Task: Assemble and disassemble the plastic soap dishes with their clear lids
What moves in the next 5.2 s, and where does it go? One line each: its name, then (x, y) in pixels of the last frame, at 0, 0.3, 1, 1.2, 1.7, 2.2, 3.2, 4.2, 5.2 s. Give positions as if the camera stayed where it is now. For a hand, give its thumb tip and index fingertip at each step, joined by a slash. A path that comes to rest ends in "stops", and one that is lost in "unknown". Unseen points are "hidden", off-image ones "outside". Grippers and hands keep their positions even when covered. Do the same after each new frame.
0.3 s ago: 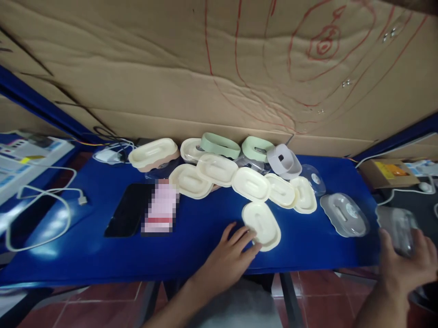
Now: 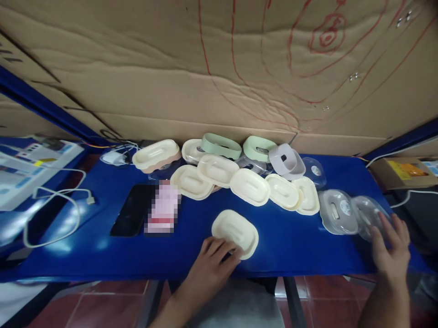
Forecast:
cream soap tray: (235, 233) (234, 227) (217, 233) (199, 229) hidden hidden hidden hidden hidden
gray soap dish: (286, 161) (286, 161) (270, 191) (235, 234) (224, 226) (225, 227) (228, 225) (230, 228) (350, 173)
clear lid with sticker: hidden hidden hidden hidden hidden hidden (197, 166) (230, 224) (351, 169)
left hand: (233, 256)/(245, 252) (233, 249)/(239, 237) (219, 251)/(224, 243) (215, 254)/(217, 245) (211, 251)/(211, 232) (203, 242)/(207, 223) (204, 180)/(203, 160) (219, 244)/(225, 222) (219, 242)/(227, 223)
right hand: (373, 230)/(387, 219) (332, 221)/(334, 208) (270, 212)/(265, 201) (238, 254)/(229, 242) (221, 251)/(211, 241) (228, 248)/(213, 237) (226, 247)/(216, 233) (244, 244)/(243, 223) (347, 173)/(362, 167)

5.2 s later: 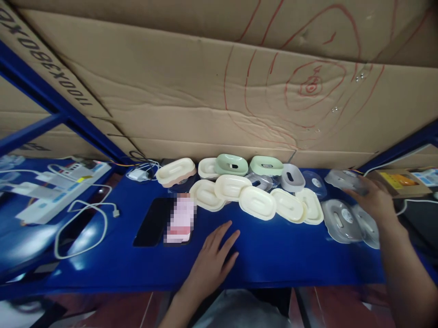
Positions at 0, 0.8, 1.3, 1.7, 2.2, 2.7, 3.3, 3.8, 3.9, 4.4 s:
gray soap dish: (346, 183) (325, 182) stops
clear lid with sticker: (347, 179) (326, 180) stops
cream soap tray: (257, 203) (247, 248) (238, 241) hidden hidden hidden hidden hidden hidden hidden
gray soap dish: (292, 179) (292, 178) (261, 228) (240, 236) (241, 236) (240, 235) (244, 237) stops
clear lid with sticker: hidden (264, 182) (264, 182) (264, 182) (264, 182) (268, 183) (248, 235) (245, 238) stops
left hand: (233, 250)/(240, 231) (237, 264)/(243, 260) (234, 257)/(236, 229) (233, 255)/(235, 244) (234, 255)/(237, 245) (233, 254)/(237, 243) (233, 256)/(229, 227) (234, 259)/(234, 234) (235, 259)/(234, 233) (235, 262)/(234, 237)
right hand: (344, 183)/(356, 178) (290, 192)/(290, 184) (279, 254)/(273, 243) (254, 258)/(246, 248) (263, 244)/(253, 232) (267, 184)/(279, 169) (267, 255)/(269, 238) (262, 261)/(256, 244) (260, 260)/(255, 243) (257, 262)/(252, 242)

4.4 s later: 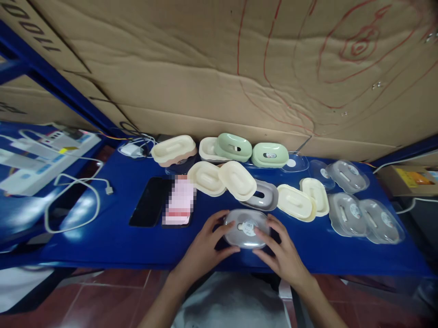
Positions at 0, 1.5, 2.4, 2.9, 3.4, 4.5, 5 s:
gray soap dish: (246, 230) (369, 192) stops
clear lid with sticker: (248, 228) (371, 189) stops
cream soap tray: (295, 202) (288, 206) (283, 234) (272, 228) (287, 235) hidden hidden
gray soap dish: (262, 195) (262, 195) (275, 211) (229, 239) (242, 227) (238, 238) (239, 225)
left hand: (235, 247)/(235, 224) (232, 235)/(239, 221) (266, 231)/(262, 230) (204, 253)/(197, 229) (225, 248)/(227, 228) (244, 262)/(245, 254) (225, 243)/(233, 234)
right hand: (258, 248)/(254, 230) (273, 221)/(270, 207) (274, 241)/(296, 219) (268, 251)/(262, 232) (302, 229)/(304, 217) (257, 248)/(251, 225) (262, 237)/(253, 219)

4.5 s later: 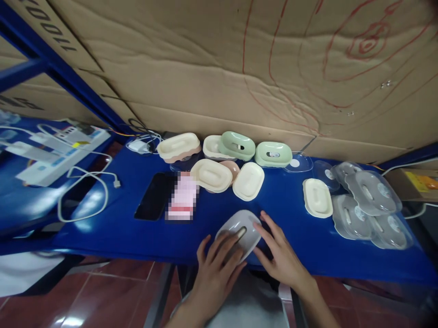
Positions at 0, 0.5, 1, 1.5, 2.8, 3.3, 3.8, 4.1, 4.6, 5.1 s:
gray soap dish: (239, 235) (240, 223) (236, 223) (244, 226) (248, 235) (248, 235) (258, 249) (269, 247) (297, 219) (284, 200)
clear lid with sticker: (298, 164) (298, 164) (301, 163) (274, 188) (248, 232) (249, 233) (259, 247) (270, 245) (299, 216) (285, 197)
cream soap tray: (318, 198) (318, 198) (318, 198) (318, 198) (318, 198) (318, 198) (274, 207) (273, 208) (257, 207) (242, 224)
left hand: (244, 259)/(245, 251) (226, 239)/(233, 231) (227, 240)/(229, 233) (238, 243)/(237, 229) (236, 251)/(241, 228) (233, 251)/(241, 229) (240, 262)/(251, 242) (259, 266)/(263, 238) (260, 240)/(263, 233) (236, 246)/(240, 247)
right hand: (257, 246)/(252, 223) (262, 236)/(254, 217) (284, 181)/(288, 169) (291, 196)/(286, 195) (260, 254)/(254, 239) (285, 233)/(290, 213) (291, 229)/(285, 215) (273, 268)/(274, 239) (296, 234)/(309, 215) (304, 175)/(308, 164)

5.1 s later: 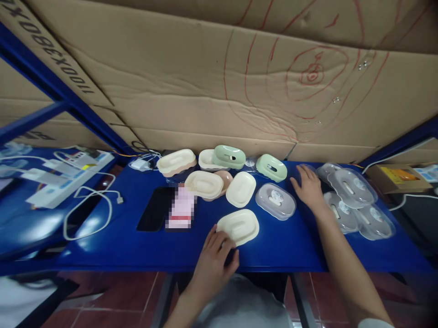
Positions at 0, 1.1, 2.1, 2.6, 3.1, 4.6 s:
green soap dish: (271, 168) (235, 232) (237, 228) (235, 227) (236, 231) (295, 183)
clear lid with sticker: (307, 174) (307, 174) (287, 176) (237, 226) (238, 229) (295, 181)
cream soap tray: (241, 190) (241, 190) (241, 190) (241, 190) (241, 190) (233, 204)
left hand: (233, 248)/(237, 248) (223, 252)/(231, 242) (228, 247)/(234, 238) (228, 250)/(221, 222) (227, 250)/(223, 222) (237, 236)/(240, 223)
right hand: (291, 178)/(294, 168) (257, 249)/(243, 243) (285, 182)/(294, 171) (247, 250)/(241, 225) (245, 254)/(235, 234) (292, 189)/(301, 176)

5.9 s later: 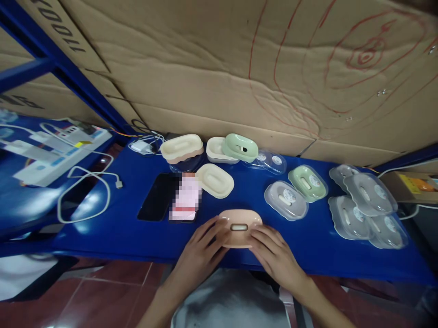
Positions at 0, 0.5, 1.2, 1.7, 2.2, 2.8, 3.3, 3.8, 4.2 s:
pink soap dish: (239, 228) (242, 223) (238, 223) (237, 226) (238, 223) (237, 223) (238, 226) (320, 183) (318, 183)
clear lid with sticker: (275, 162) (275, 162) (243, 220) (240, 223) (240, 220) (239, 221) (240, 224) (322, 180) (321, 180)
left hand: (223, 244)/(233, 233) (228, 242)/(235, 230) (222, 239)/(220, 216) (227, 242)/(222, 214) (227, 239)/(222, 213) (226, 237)/(222, 212) (227, 242)/(224, 216) (229, 236)/(234, 218) (237, 218)/(240, 200)
right hand: (255, 248)/(245, 239) (273, 190)/(269, 174) (252, 241)/(246, 216) (244, 245)/(234, 223) (246, 240)/(236, 218) (244, 242)/(236, 216) (246, 245)/(237, 224) (313, 191)/(330, 174) (276, 214)/(273, 200)

